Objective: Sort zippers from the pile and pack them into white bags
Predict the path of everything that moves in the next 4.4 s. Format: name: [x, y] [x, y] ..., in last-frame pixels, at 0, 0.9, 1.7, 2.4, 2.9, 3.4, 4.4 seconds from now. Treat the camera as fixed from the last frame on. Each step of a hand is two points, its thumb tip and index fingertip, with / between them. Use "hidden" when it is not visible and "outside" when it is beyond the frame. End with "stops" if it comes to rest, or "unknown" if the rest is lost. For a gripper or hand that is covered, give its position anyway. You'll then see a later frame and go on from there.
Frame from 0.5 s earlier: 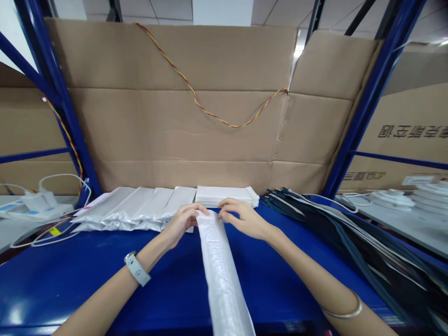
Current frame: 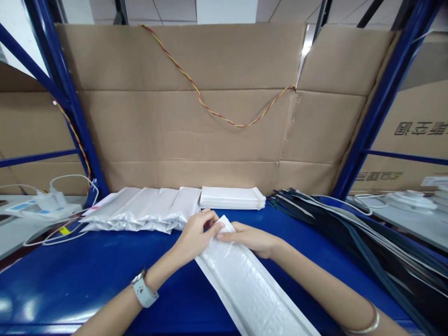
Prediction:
white bubble mailer bag: [251, 287] [207, 272] [85, 243] [115, 203] [117, 198] stops
left hand: [222, 223]/[219, 230] [203, 217]/[198, 199] [63, 269]/[74, 243] [129, 205]/[121, 202] [146, 192]/[144, 184] [228, 220]/[227, 226] [222, 201]/[225, 207]
right hand: [220, 237]/[218, 242] [216, 206]/[213, 211] [123, 205]/[118, 204] [159, 217]/[156, 219] [261, 179]/[257, 179] [286, 207]/[286, 207] [262, 195]/[261, 199]

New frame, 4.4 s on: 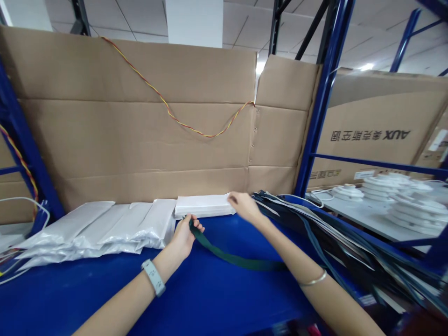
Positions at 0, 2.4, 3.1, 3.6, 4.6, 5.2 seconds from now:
dark green zipper: [242, 262] [272, 263] stops
white zipper: hidden hidden hidden [312, 224] [308, 227] [305, 228]
left hand: [195, 214]/[197, 219] [245, 204]/[246, 207] [246, 206]/[247, 209] [243, 204]/[246, 204] [245, 201]/[248, 208] [242, 201]/[247, 208]
right hand: [232, 203]/[232, 206] [255, 211]/[255, 213] [262, 205]/[262, 206] [262, 213]/[261, 215] [260, 211]/[260, 212] [261, 207]/[263, 209]

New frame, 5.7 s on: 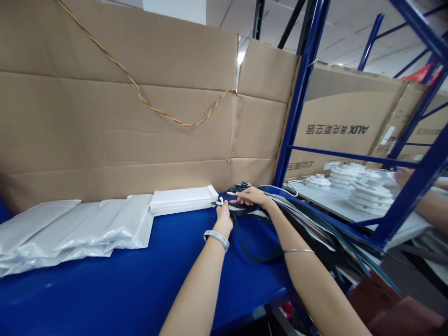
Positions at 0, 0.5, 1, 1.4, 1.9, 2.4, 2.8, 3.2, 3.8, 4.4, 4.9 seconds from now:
dark green zipper: [248, 255] [247, 255] [247, 254] [247, 254] [247, 255] [248, 250] [250, 247] [246, 187] [203, 223] [214, 190] [207, 234]
teal blue zipper: hidden hidden hidden hidden [296, 217] [287, 219] [285, 212] [256, 185] [220, 212] [209, 191] [218, 249]
white zipper: [260, 213] [258, 214] [259, 215] [257, 215] [260, 215] [260, 213] [260, 211] [257, 192] [214, 220] [217, 194] [221, 236]
dark brown zipper: hidden hidden hidden hidden hidden hidden hidden [259, 191] [222, 230] [215, 193] [213, 231]
teal blue zipper: hidden hidden hidden hidden hidden hidden hidden [252, 189] [209, 220] [215, 190] [216, 223]

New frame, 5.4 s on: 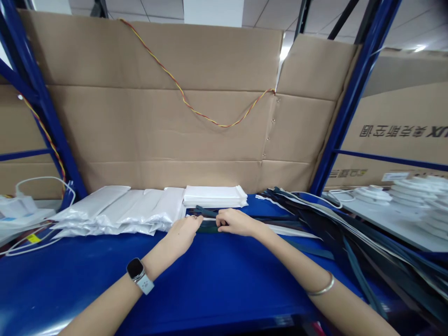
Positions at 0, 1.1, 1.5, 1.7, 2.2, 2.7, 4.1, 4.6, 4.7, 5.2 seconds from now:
dark green zipper: [262, 235] [239, 232] [261, 237] [239, 225] [208, 213] [218, 217] [215, 212] [211, 270] stops
teal blue zipper: [274, 236] [274, 236] [274, 236] [274, 236] [274, 236] [274, 236] [274, 236] [274, 236] [257, 225] [256, 231]
left hand: [190, 232]/[200, 227] [197, 204]/[195, 213] [206, 212]/[204, 221] [183, 192]/[180, 201] [127, 181]/[118, 185] [207, 211]/[205, 223] [140, 215]/[133, 215] [178, 224]/[179, 230] [182, 223]/[183, 228] [200, 214]/[198, 226]
right hand: [220, 231]/[221, 228] [214, 216]/[217, 216] [208, 225]/[207, 228] [225, 219]/[223, 222] [244, 214]/[242, 216] [224, 214]/[218, 208] [294, 202]/[287, 197] [223, 221]/[219, 217] [215, 225]/[211, 224] [214, 218]/[213, 222]

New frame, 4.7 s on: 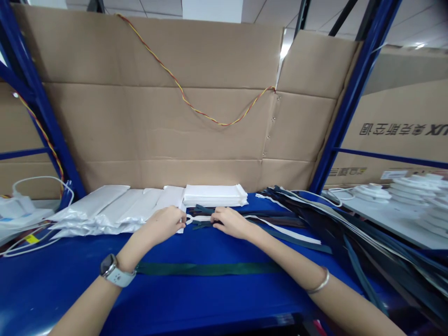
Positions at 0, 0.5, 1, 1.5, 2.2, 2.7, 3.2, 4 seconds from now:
teal blue zipper: [260, 224] [263, 229] [259, 230] [260, 231] [206, 213] [214, 219] [213, 216] [227, 239]
left hand: [183, 222]/[184, 227] [201, 213]/[200, 225] [201, 210]/[197, 219] [205, 213]/[200, 220] [127, 184]/[117, 186] [214, 219]/[214, 231] [205, 216]/[204, 222] [215, 209]/[217, 225]
right hand: [216, 224]/[212, 222] [215, 217]/[214, 221] [205, 220]/[206, 225] [212, 226]/[207, 228] [244, 210]/[244, 212] [223, 217]/[218, 214] [229, 208]/[221, 193] [226, 216]/[212, 204]

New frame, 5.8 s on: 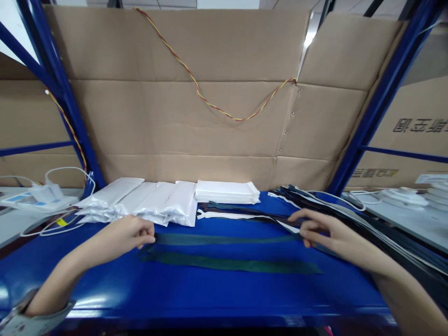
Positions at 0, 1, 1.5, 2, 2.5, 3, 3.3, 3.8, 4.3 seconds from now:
teal blue zipper: [227, 240] [263, 251] [253, 248] [223, 249] [223, 253] stops
white zipper: [262, 217] [262, 217] [262, 217] [262, 217] [271, 218] [279, 221] [271, 217] [257, 222] [260, 224]
left hand: [153, 239]/[147, 248] [189, 232]/[187, 234] [169, 232]/[166, 237] [142, 245]/[133, 252] unknown
right hand: [303, 232]/[292, 222] [204, 240]/[209, 244] [211, 247]/[215, 249] [256, 251]/[265, 260] [225, 216]/[220, 212] [225, 205]/[224, 207] [227, 200]/[227, 202] [215, 209]/[217, 208] [210, 214]/[209, 220]

